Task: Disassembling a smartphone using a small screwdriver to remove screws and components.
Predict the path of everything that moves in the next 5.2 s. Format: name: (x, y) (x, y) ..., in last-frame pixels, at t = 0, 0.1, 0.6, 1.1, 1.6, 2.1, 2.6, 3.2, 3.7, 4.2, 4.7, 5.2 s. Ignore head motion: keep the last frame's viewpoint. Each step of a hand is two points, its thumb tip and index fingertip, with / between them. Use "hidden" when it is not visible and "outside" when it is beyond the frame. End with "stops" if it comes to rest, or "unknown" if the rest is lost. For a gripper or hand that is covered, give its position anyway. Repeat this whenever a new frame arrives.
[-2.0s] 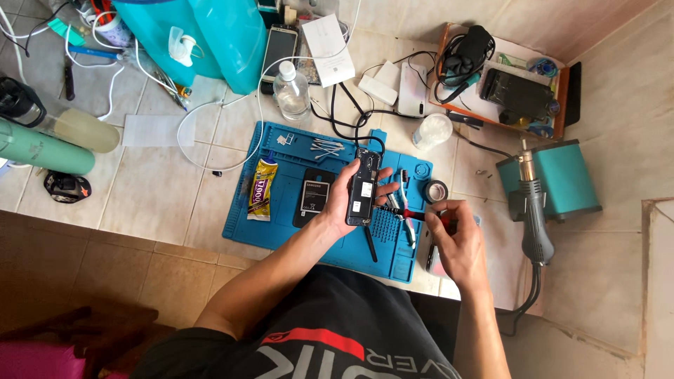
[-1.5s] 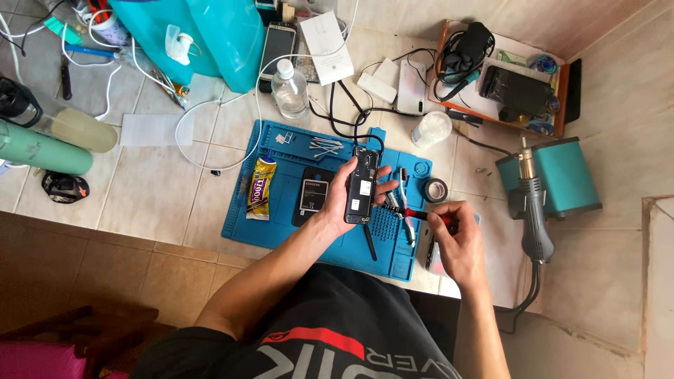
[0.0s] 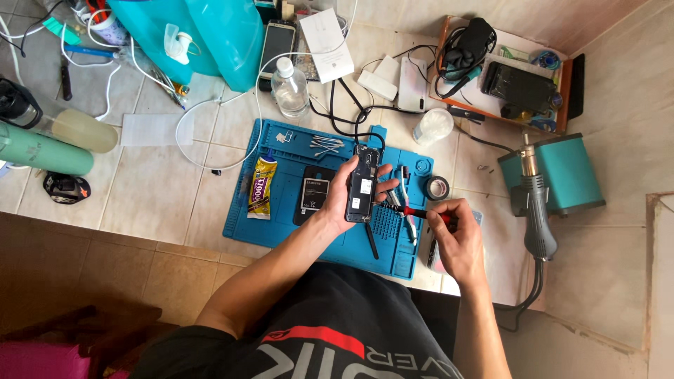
right hand: (431, 214)/(433, 214) (429, 214)/(432, 214) (430, 213)/(432, 214) (430, 214)/(433, 213) (428, 213)/(432, 212) (430, 214)/(440, 211) (428, 213)/(438, 210) (428, 213)/(437, 211) (427, 214)/(437, 211) (427, 212)/(433, 204) (412, 213)/(433, 187) (421, 221)/(426, 200)

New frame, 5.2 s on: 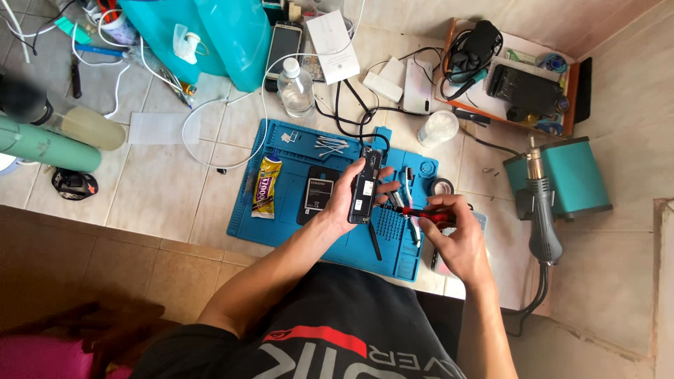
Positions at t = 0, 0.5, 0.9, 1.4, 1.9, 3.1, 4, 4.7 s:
red and black screwdriver: (424, 214) (415, 229) (407, 222) (369, 242) (381, 242) stops
thin black tweezers: (375, 242) (375, 242) (375, 242) (375, 242) (370, 235) (406, 213) stops
left hand: (364, 160)/(384, 160) (363, 158)/(383, 157) (358, 155)/(380, 156) (347, 151)/(375, 150) (358, 155)/(380, 154) (352, 147)/(388, 143) (357, 149)/(389, 145) (362, 152)/(391, 144)
right hand: (425, 222)/(431, 201) (406, 230)/(422, 208) (409, 227)/(415, 222) (369, 244)/(383, 240) (372, 245)/(387, 242) (408, 216)/(411, 213) stops

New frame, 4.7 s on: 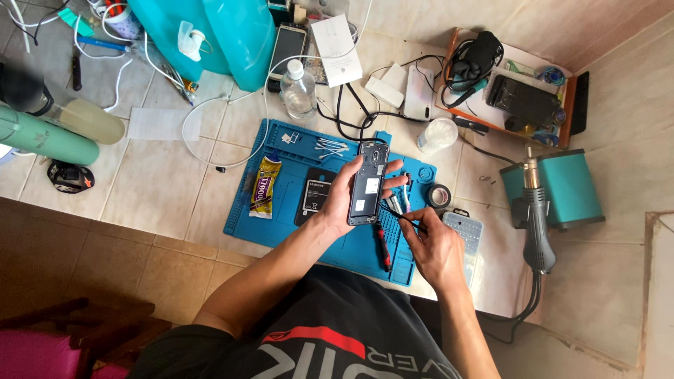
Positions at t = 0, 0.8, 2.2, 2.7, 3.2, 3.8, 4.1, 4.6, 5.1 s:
black smartphone with back cover off: (368, 183) (367, 184) (364, 203) (372, 202) (380, 203) (374, 201) (374, 200) (372, 206) (363, 201)
thin black tweezers: (404, 218) (401, 218) (388, 218) (389, 220) hidden hidden hidden hidden (385, 206)
left hand: (361, 156)/(390, 149) (360, 158)/(389, 148) (369, 183)/(381, 170) (379, 190)/(387, 168) (394, 201)/(395, 173) (380, 190)/(387, 166) (385, 193)/(390, 167) (382, 191)/(391, 168) (369, 182)/(380, 170)
right hand: (402, 222)/(406, 223) (399, 223)/(404, 223) (376, 221)/(383, 214) (373, 219)/(384, 212) (375, 218)/(383, 211) (374, 220)/(387, 210) (375, 218)/(386, 209) (375, 218)/(384, 212) (381, 222)/(392, 214)

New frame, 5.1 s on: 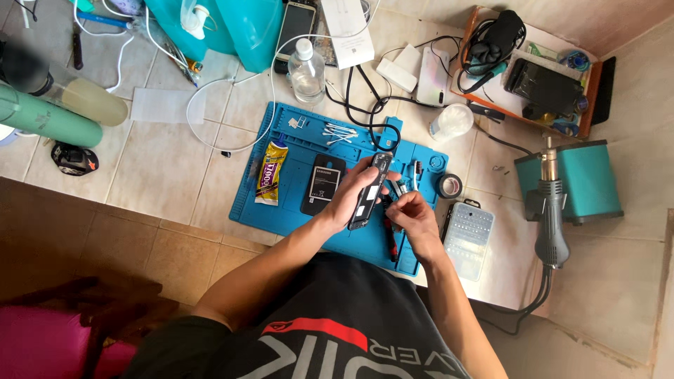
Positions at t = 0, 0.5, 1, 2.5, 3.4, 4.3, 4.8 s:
black smartphone with back cover off: (370, 191) (360, 181) (361, 181) (370, 213) (367, 214) (365, 219) (366, 226)
red and black screwdriver: (391, 238) (386, 229) (433, 221) (421, 226) (413, 232) (444, 234) (447, 234)
left hand: (376, 171)/(388, 158) (361, 158)/(379, 145) (361, 159)/(378, 145) (370, 201)/(377, 178) (367, 206)/(370, 180) (349, 219)/(378, 206) (357, 241)/(369, 210)
right hand: (388, 212)/(399, 204) (381, 238)/(395, 234) (427, 223)/(438, 218) (433, 219)/(444, 217) (414, 227)/(427, 225) (461, 231)/(469, 231) (460, 232)/(466, 234)

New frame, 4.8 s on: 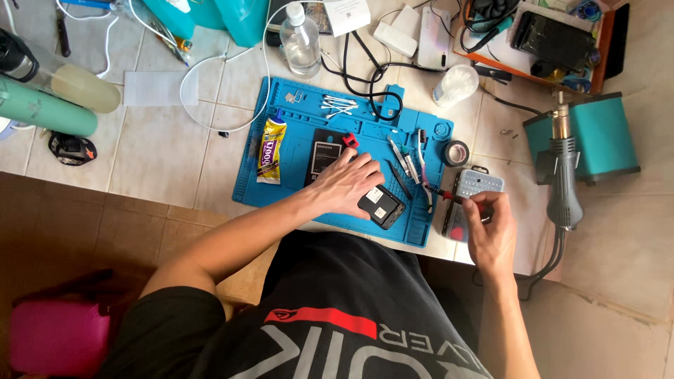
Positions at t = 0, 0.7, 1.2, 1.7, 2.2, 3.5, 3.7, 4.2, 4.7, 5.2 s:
red and black screwdriver: (457, 199) (428, 195) (428, 192) (428, 192) (428, 191) (427, 190) (427, 190) (422, 190) (406, 185) (409, 184)
right hand: (470, 199)/(476, 201) (437, 192)/(444, 195) (438, 189)/(445, 192) (434, 187)/(443, 189) (434, 187)/(442, 188) (432, 185)/(441, 187) (432, 185)/(441, 187) (428, 190)/(439, 189) (388, 178)/(397, 178) (399, 183)/(400, 180)

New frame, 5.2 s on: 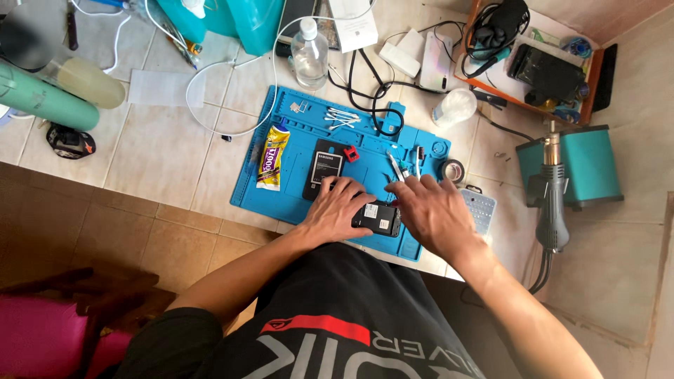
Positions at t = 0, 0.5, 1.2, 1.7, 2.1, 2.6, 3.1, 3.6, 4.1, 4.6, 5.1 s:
red and black screwdriver: (405, 200) (410, 198) (407, 199) (407, 197) (409, 195) (426, 192) (420, 189) (395, 180) (386, 174) stops
right hand: (396, 198)/(397, 195) (401, 204)/(401, 187) (410, 203)/(398, 189) (399, 194)/(410, 190) (415, 204)/(404, 185) (422, 196)/(427, 182) (415, 208)/(426, 212) (399, 197)/(411, 199) (383, 215)/(388, 208) (378, 201)/(392, 199) (379, 204)/(395, 205)

